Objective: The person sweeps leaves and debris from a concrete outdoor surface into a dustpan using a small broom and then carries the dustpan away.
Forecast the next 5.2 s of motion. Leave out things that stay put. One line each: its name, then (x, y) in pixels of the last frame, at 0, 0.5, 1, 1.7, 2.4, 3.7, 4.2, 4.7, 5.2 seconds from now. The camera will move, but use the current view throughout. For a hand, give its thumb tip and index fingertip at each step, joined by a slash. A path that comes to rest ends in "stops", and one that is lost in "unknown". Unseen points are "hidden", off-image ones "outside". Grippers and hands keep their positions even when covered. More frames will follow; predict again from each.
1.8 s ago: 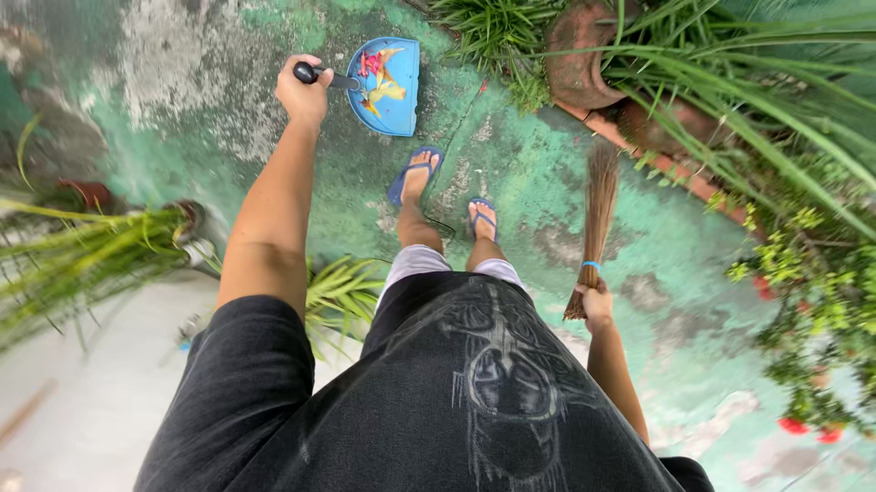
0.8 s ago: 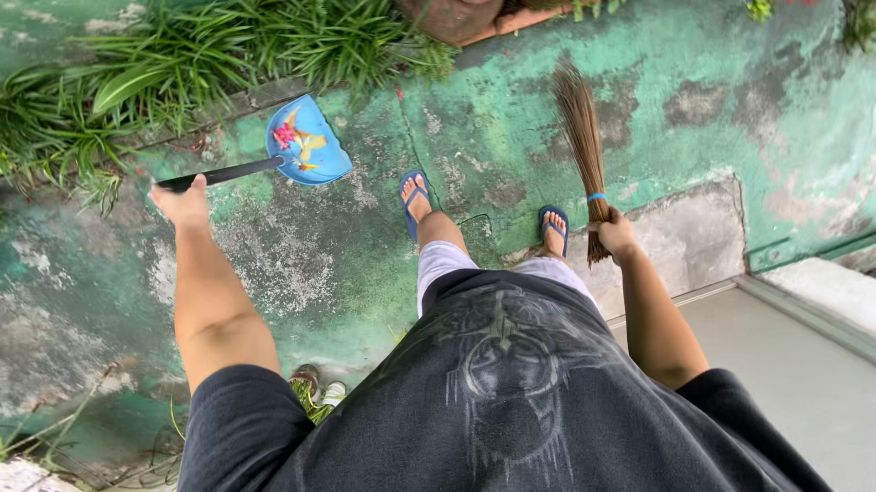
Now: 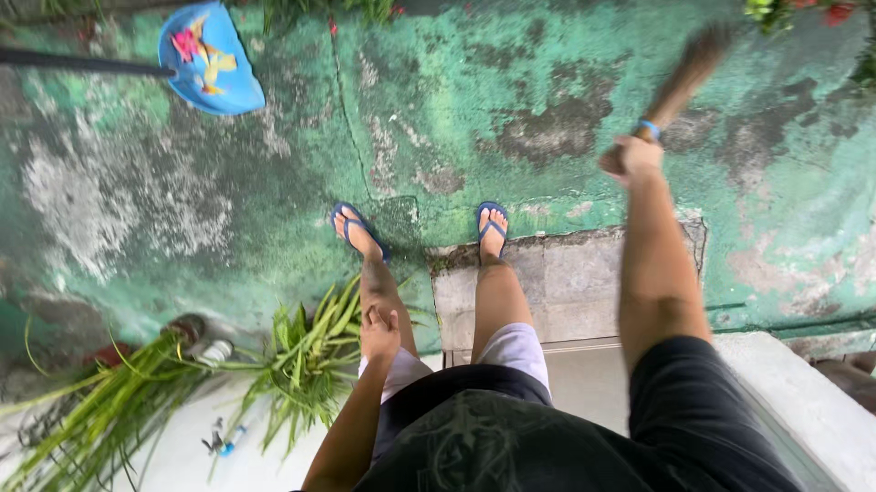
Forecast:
blue dustpan with long black handle: (205, 60) (205, 60) (205, 60) (205, 60) (205, 60) (134, 60) (135, 60) (133, 63) (133, 71)
brown stick broom with blue band: (671, 101) (490, 134) (363, 115) (266, 122) (399, 100) (190, 61) (206, 113) (171, 122) (130, 117)
left hand: (394, 311)/(372, 300) (367, 314)/(352, 306) (339, 304)/(329, 298) (275, 316)/(272, 310) (211, 278)/(210, 274) outside outside outside outside
right hand: (617, 137)/(625, 134) (508, 236)/(511, 225) (384, 188)/(400, 156) (301, 205)/(311, 173) (431, 181)/(438, 173) (175, 134)/(191, 125) (181, 186)/(207, 169) (157, 203)/(184, 183) (138, 216)/(159, 198)

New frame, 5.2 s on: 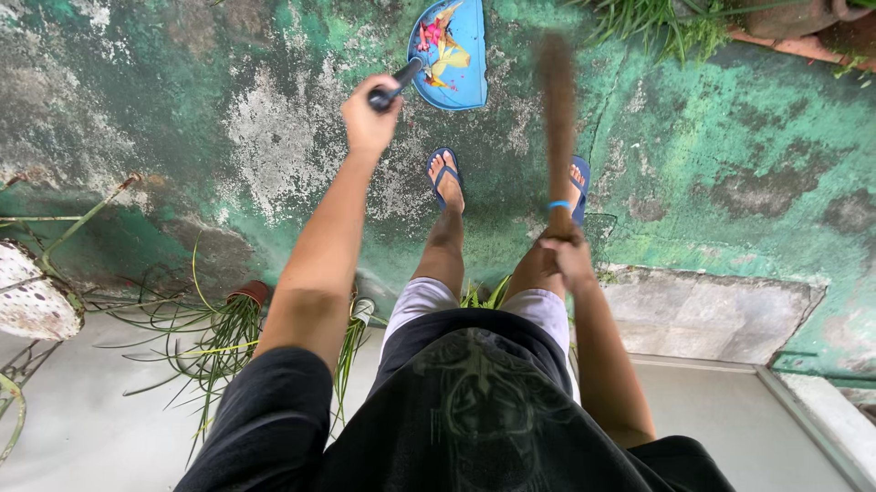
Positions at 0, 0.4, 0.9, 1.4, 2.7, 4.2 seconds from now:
blue dustpan with long black handle: (446, 56) (375, 73) (349, 91) (252, 42) outside (184, 36)
brown stick broom with blue band: (558, 148) (465, 137) (561, 156) (562, 128) (302, 84) (364, 169)
left hand: (400, 99)/(393, 86) (348, 121)/(338, 112) (240, 194)/(222, 193) (108, 91)/(87, 86) (106, 23)/outside (20, 54)/outside
right hand: (547, 240)/(554, 223) (471, 200)/(481, 193) (547, 208)/(554, 201) (539, 150)/(543, 152) (279, 137)/(296, 128) (320, 208)/(333, 203)

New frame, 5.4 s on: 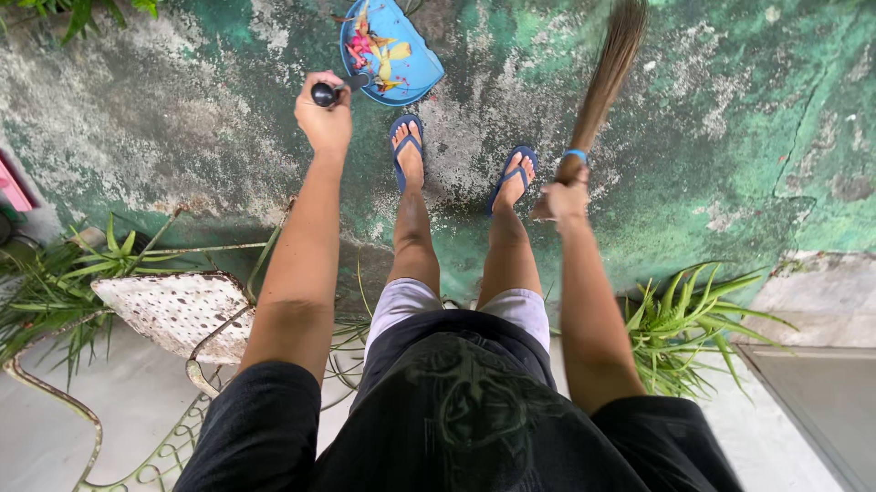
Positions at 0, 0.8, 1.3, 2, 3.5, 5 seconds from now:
blue dustpan with long black handle: (387, 55) outside outside outside (184, 15) (155, 105)
brown stick broom with blue band: (595, 109) (460, 34) (508, 57) (363, 47) (322, 108) (275, 19)
left hand: (345, 89)/(336, 82) (119, 38)/(98, 27) (120, 18)/(101, 5) (114, 28)/(94, 16) (125, 76)/(105, 69) (165, 153)/(154, 155)
right hand: (541, 192)/(567, 165) (433, 102)/(450, 87) (467, 159)/(490, 133) (351, 143)/(366, 115) (369, 206)/(381, 161) (347, 99)/(340, 53)

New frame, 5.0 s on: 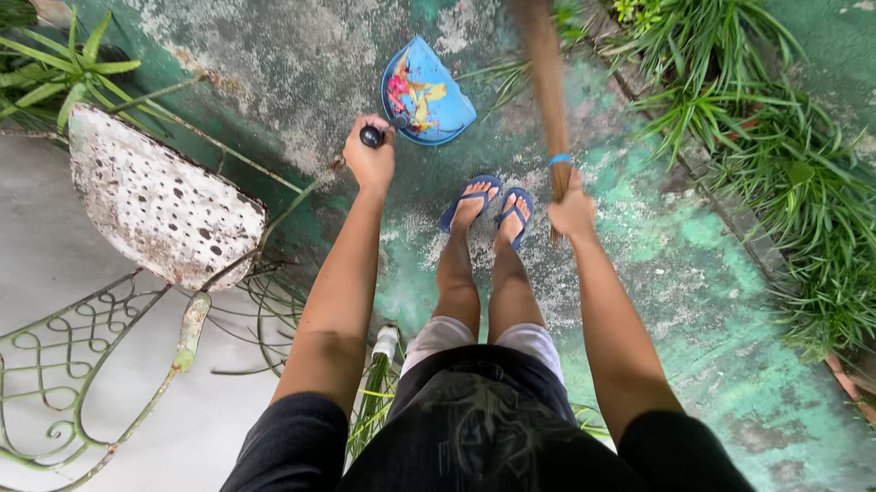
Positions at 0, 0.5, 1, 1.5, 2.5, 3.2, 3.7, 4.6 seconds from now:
blue dustpan with long black handle: (424, 94) (423, 100) (415, 101) (408, 101) (385, 124) (384, 133) (371, 138) (320, 176)
brown stick broom with blue band: (550, 107) (546, 123) (544, 80) (514, 111) (537, 121) (488, 143) (468, 121) (424, 129)
left hand: (390, 130)/(382, 126) (393, 132)/(386, 130) (392, 131)/(384, 127) (390, 129)/(381, 125) (364, 160)/(355, 159) (368, 166)/(359, 166) (366, 171)/(357, 169) (332, 204)/(320, 205)
right hand: (553, 204)/(572, 169) (544, 209)/(568, 173) (537, 163)/(564, 119) (527, 191)/(539, 161) (557, 216)/(576, 172) (510, 218)/(526, 181) (499, 195)/(509, 158) (494, 162)/(480, 131)

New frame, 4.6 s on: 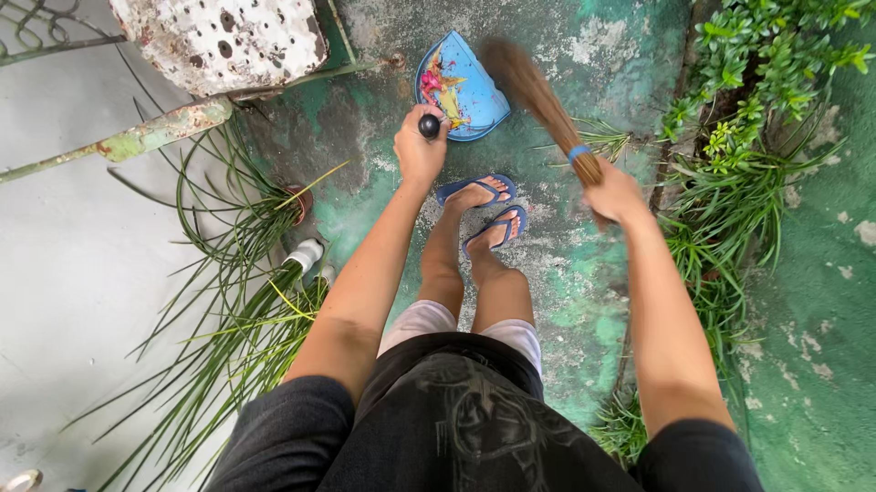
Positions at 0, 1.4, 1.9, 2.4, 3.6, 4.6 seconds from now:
blue dustpan with long black handle: (458, 90) (422, 140) (417, 137) (421, 135) (386, 175) (370, 291)
brown stick broom with blue band: (553, 120) (532, 198) (491, 203) (597, 84) (483, 200) (472, 288)
left hand: (445, 123)/(434, 116) (396, 176)/(386, 172) (396, 176)/(385, 173) (395, 179)/(386, 176) (377, 221)/(366, 221) (375, 314)/(365, 317)
right hand: (591, 197)/(593, 161) (557, 293)/(575, 254) (530, 274)/(541, 240) (581, 155)/(607, 125) (541, 258)/(536, 227) (534, 330)/(535, 295)

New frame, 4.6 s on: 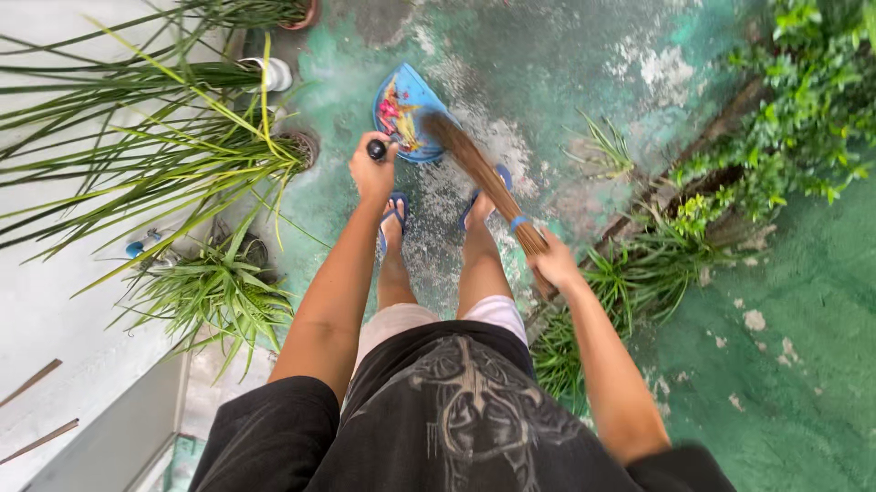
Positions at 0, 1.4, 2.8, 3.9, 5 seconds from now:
blue dustpan with long black handle: (408, 115) (358, 132) (343, 153) (329, 189) (297, 237)
brown stick broom with blue band: (489, 187) (465, 208) (445, 202) (463, 213) (427, 247)
left hand: (394, 145)/(383, 141) (361, 176)/(349, 170) (354, 193)/(342, 192) (313, 230)/(305, 233) (307, 253)/(293, 255)
right hand: (530, 254)/(543, 225) (495, 296)/(511, 259) (478, 273)/(492, 240) (505, 292)/(510, 260) (465, 322)/(475, 285)

